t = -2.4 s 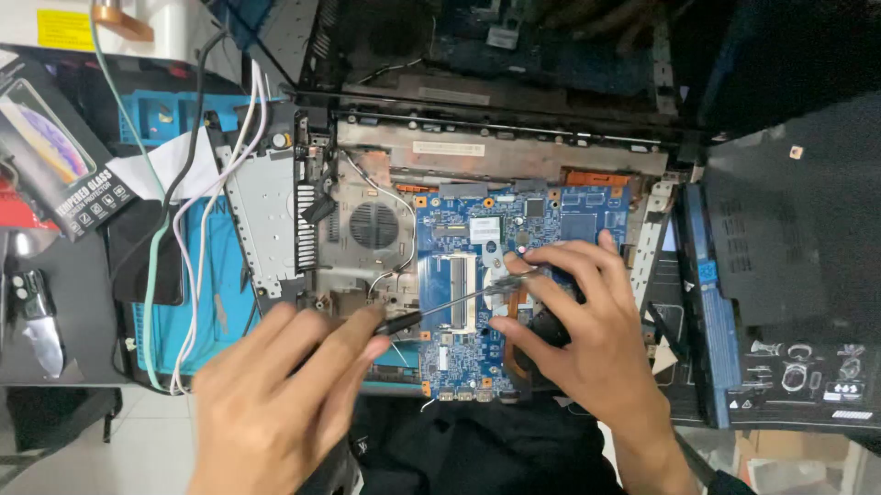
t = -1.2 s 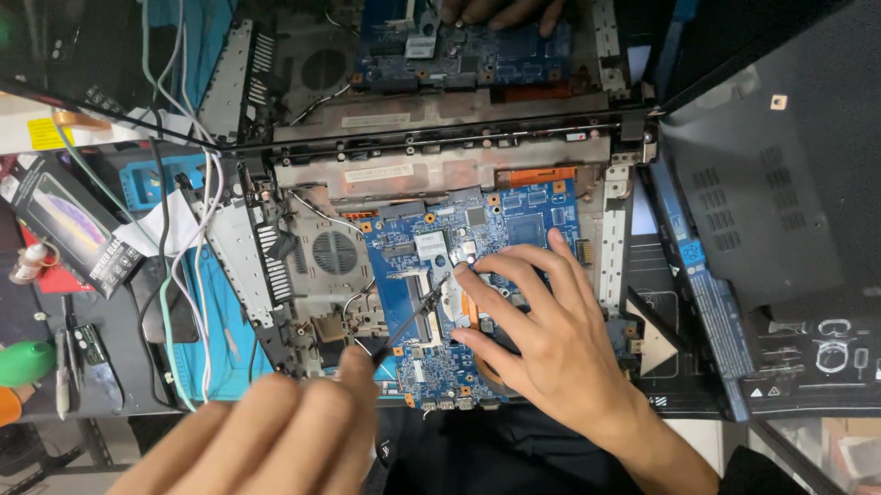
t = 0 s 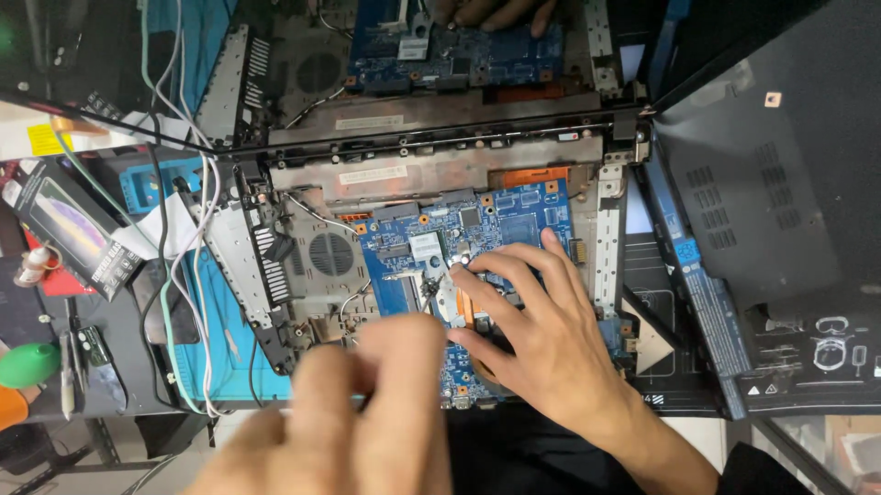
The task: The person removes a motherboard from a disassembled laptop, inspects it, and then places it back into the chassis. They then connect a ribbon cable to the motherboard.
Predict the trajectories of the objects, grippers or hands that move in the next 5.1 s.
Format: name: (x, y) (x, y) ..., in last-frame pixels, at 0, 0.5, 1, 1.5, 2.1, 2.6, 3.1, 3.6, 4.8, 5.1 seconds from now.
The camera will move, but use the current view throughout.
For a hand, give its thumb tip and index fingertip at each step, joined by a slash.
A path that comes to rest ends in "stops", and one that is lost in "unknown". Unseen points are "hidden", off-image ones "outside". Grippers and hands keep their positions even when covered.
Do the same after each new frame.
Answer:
blue motherboard with fan: (471, 292) (470, 290) (472, 291) (475, 293) (464, 295) (469, 296) (473, 285) (468, 272) (464, 262) (467, 303)
left hand: (389, 357)/(361, 375) (441, 390)/(446, 377) (377, 369)/(372, 362) (367, 380)/(363, 377) (402, 374)/(379, 374) (464, 398)/(454, 342) (494, 420)/(455, 333) (468, 399)/(423, 336) (423, 393)/(357, 357) (396, 381)/(426, 331)
right hand: (458, 338)/(459, 274) (472, 335)/(465, 282) (465, 329)/(469, 278) (470, 336)/(469, 280) (467, 349)/(458, 279) (471, 343)/(464, 284) (463, 335)/(468, 287) (456, 343)/(465, 291) (468, 349)/(468, 281) (462, 356)/(437, 318)

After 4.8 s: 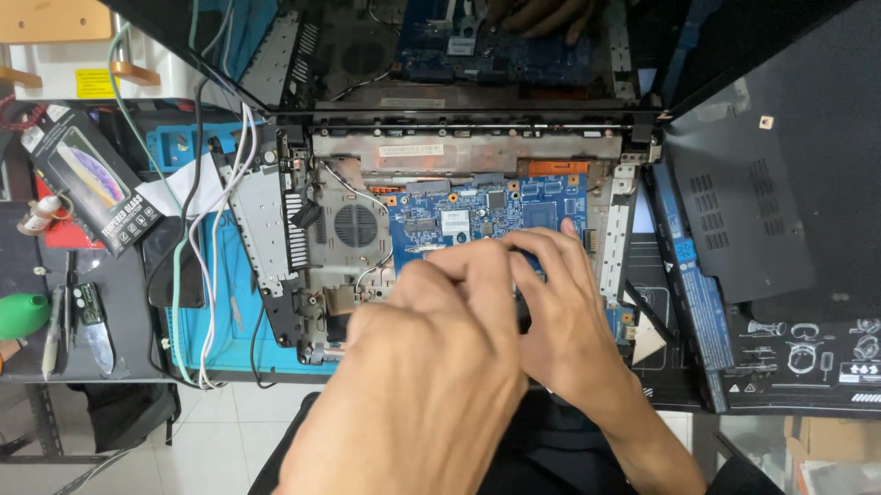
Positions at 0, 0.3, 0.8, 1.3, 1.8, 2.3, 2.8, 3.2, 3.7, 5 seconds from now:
blue motherboard with fan: (489, 234) (491, 268) (490, 244) (493, 222) (496, 270) (490, 231) (480, 249) (460, 262) (479, 292) (492, 275)
screwdriver with dark handle: hidden hidden hidden hidden hidden hidden hidden hidden (308, 295) (224, 308)
left hand: (454, 336)/(397, 296) (434, 317)/(468, 271) (472, 342)/(439, 275) (483, 325)/(481, 236) (491, 337)/(470, 289) (464, 330)/(417, 278) (416, 285)/(471, 246) (403, 277)/(444, 252) (315, 316)/(307, 303) (242, 318)/(233, 314)
right hand: (485, 315)/(491, 252) (482, 317)/(462, 280) (481, 323)/(483, 258) (485, 315)/(489, 253) (485, 315)/(487, 256) (465, 331)/(485, 246) (460, 321)/(450, 278) (467, 325)/(454, 276) (576, 304)/(525, 254) (529, 375)/(562, 284)

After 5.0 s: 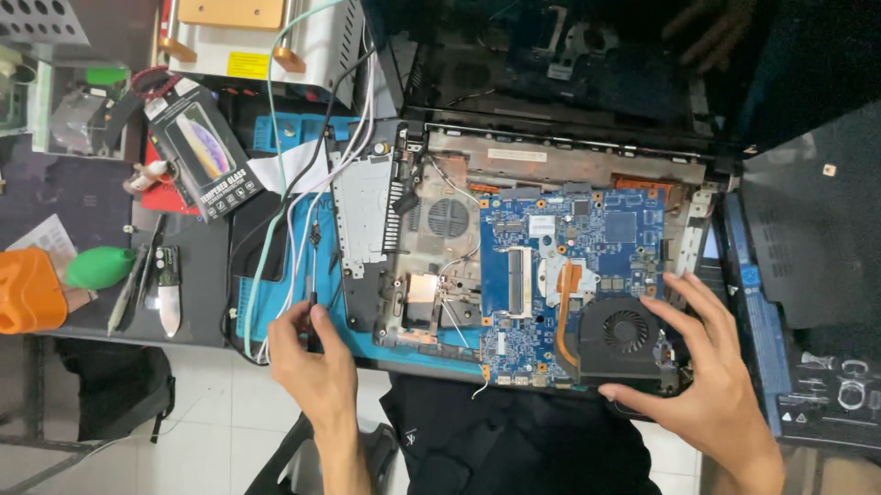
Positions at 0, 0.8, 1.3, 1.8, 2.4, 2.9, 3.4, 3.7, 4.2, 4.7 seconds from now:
blue motherboard with fan: (574, 289) (579, 281) (579, 281) (579, 276) (557, 280) (546, 278) (546, 285) (553, 278) (569, 257) (569, 245)
left hand: (317, 311)/(307, 306) (372, 303)/(363, 293) (472, 320)/(464, 302) (511, 327)/(478, 284) (483, 320)/(459, 273) (463, 309)/(449, 275) (454, 304)/(442, 277) (453, 300)/(443, 272) (442, 300)/(426, 264) (459, 311)/(437, 268)
right hand: (607, 386)/(647, 300) (611, 385)/(655, 290) (609, 388)/(654, 290) (609, 383)/(659, 293) (588, 390)/(634, 295) (673, 284)/(698, 242) (648, 261)/(651, 225) (656, 255)/(652, 234) (679, 253)/(681, 225) (686, 282)/(695, 208)

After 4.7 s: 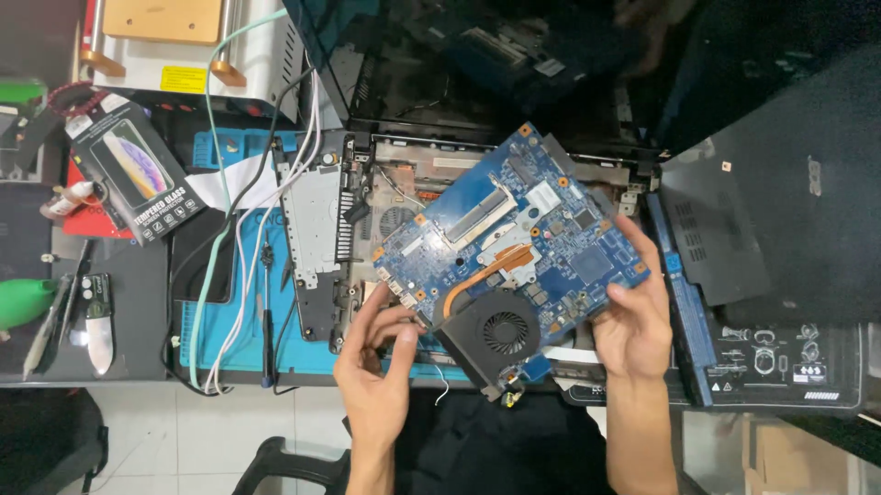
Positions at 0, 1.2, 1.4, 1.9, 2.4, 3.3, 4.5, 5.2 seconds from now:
blue motherboard with fan: (512, 258) (511, 314) (515, 275) (498, 259) (468, 286) (479, 307) (497, 318) (497, 317)
left hand: (411, 329)/(387, 288) (343, 334)/(358, 284) (324, 332)/(353, 287) (384, 318)/(361, 286) (357, 298)/(342, 272) (333, 264)/(328, 238) (357, 229)/(346, 214) (339, 227)/(356, 166)
right hand: (617, 288)/(621, 220) (606, 317)/(588, 274) (606, 319)/(594, 261) (570, 329)/(576, 271) (624, 337)/(567, 295) (559, 337)/(564, 283) (569, 337)/(576, 286) (569, 336)/(571, 280)

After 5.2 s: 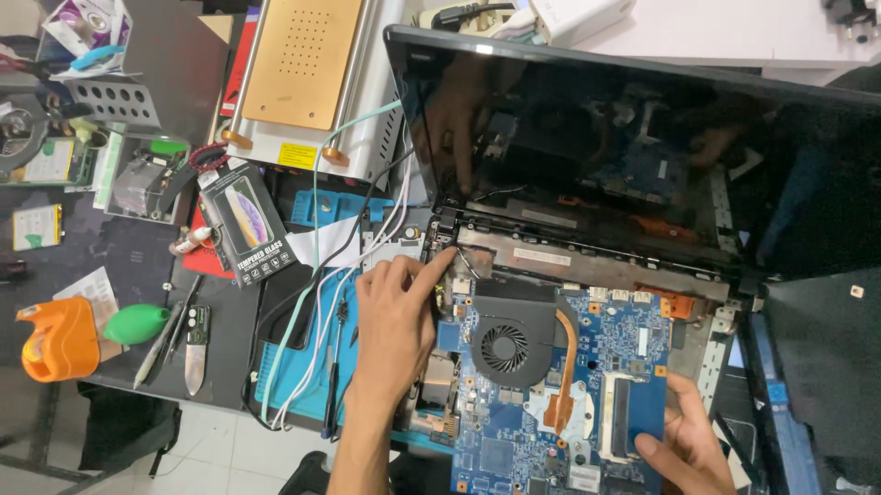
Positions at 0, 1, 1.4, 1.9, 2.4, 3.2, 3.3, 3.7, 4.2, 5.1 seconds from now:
blue motherboard with fan: (562, 393) (554, 396) (558, 394) (555, 396) (552, 396) (546, 403) (547, 404) (544, 406) (547, 397) (532, 380)
left hand: (423, 299)/(447, 248) (421, 302)/(447, 239) (421, 305)/(447, 238) (422, 303)/(446, 240) (421, 314)/(447, 256) (454, 276)/(458, 251) (453, 273)/(458, 251) (449, 263)/(457, 242) (442, 259)/(444, 243) (449, 250)/(444, 235)
right hand: (640, 434)/(649, 370) (632, 429)/(641, 373) (634, 429)/(642, 373) (633, 424)/(639, 374) (634, 429)/(639, 376) (631, 433)/(631, 380) (630, 435)/(630, 383) (626, 433)/(630, 388) (620, 428)/(628, 383) (592, 415)/(608, 370)

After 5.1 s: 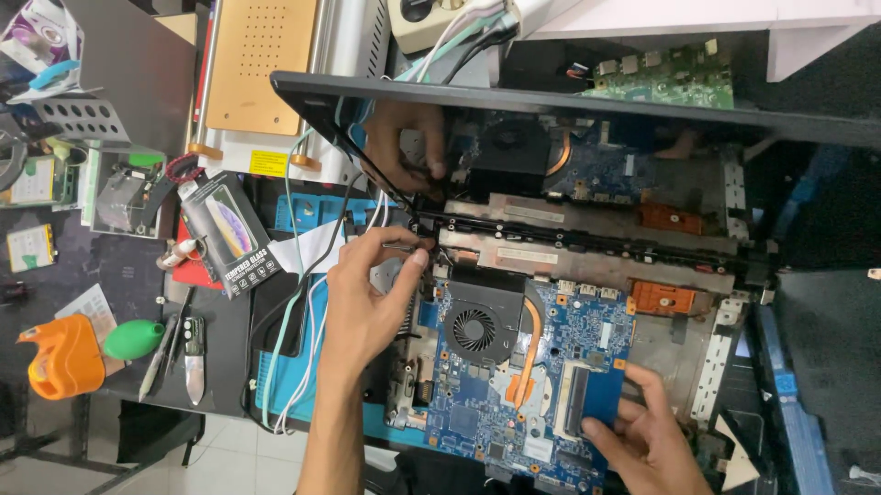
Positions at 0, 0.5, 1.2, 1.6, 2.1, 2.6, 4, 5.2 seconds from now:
blue motherboard with fan: (527, 374) (527, 374) (518, 378) (512, 384) (510, 379) (505, 386) (500, 390) (508, 399)
left hand: (420, 253)/(413, 237) (421, 255)/(414, 240) (420, 259)/(416, 243) (418, 257)/(414, 240) (421, 258)/(417, 242) (419, 259)/(419, 241) (388, 397)/(376, 378) (411, 414)/(400, 397)
right hand: (589, 412)/(608, 361) (597, 409)/(608, 361) (591, 392)/(609, 364) (592, 400)/(588, 369) (580, 393)/(586, 369) (589, 403)/(598, 379) (601, 365)/(635, 319) (608, 375)/(621, 336)

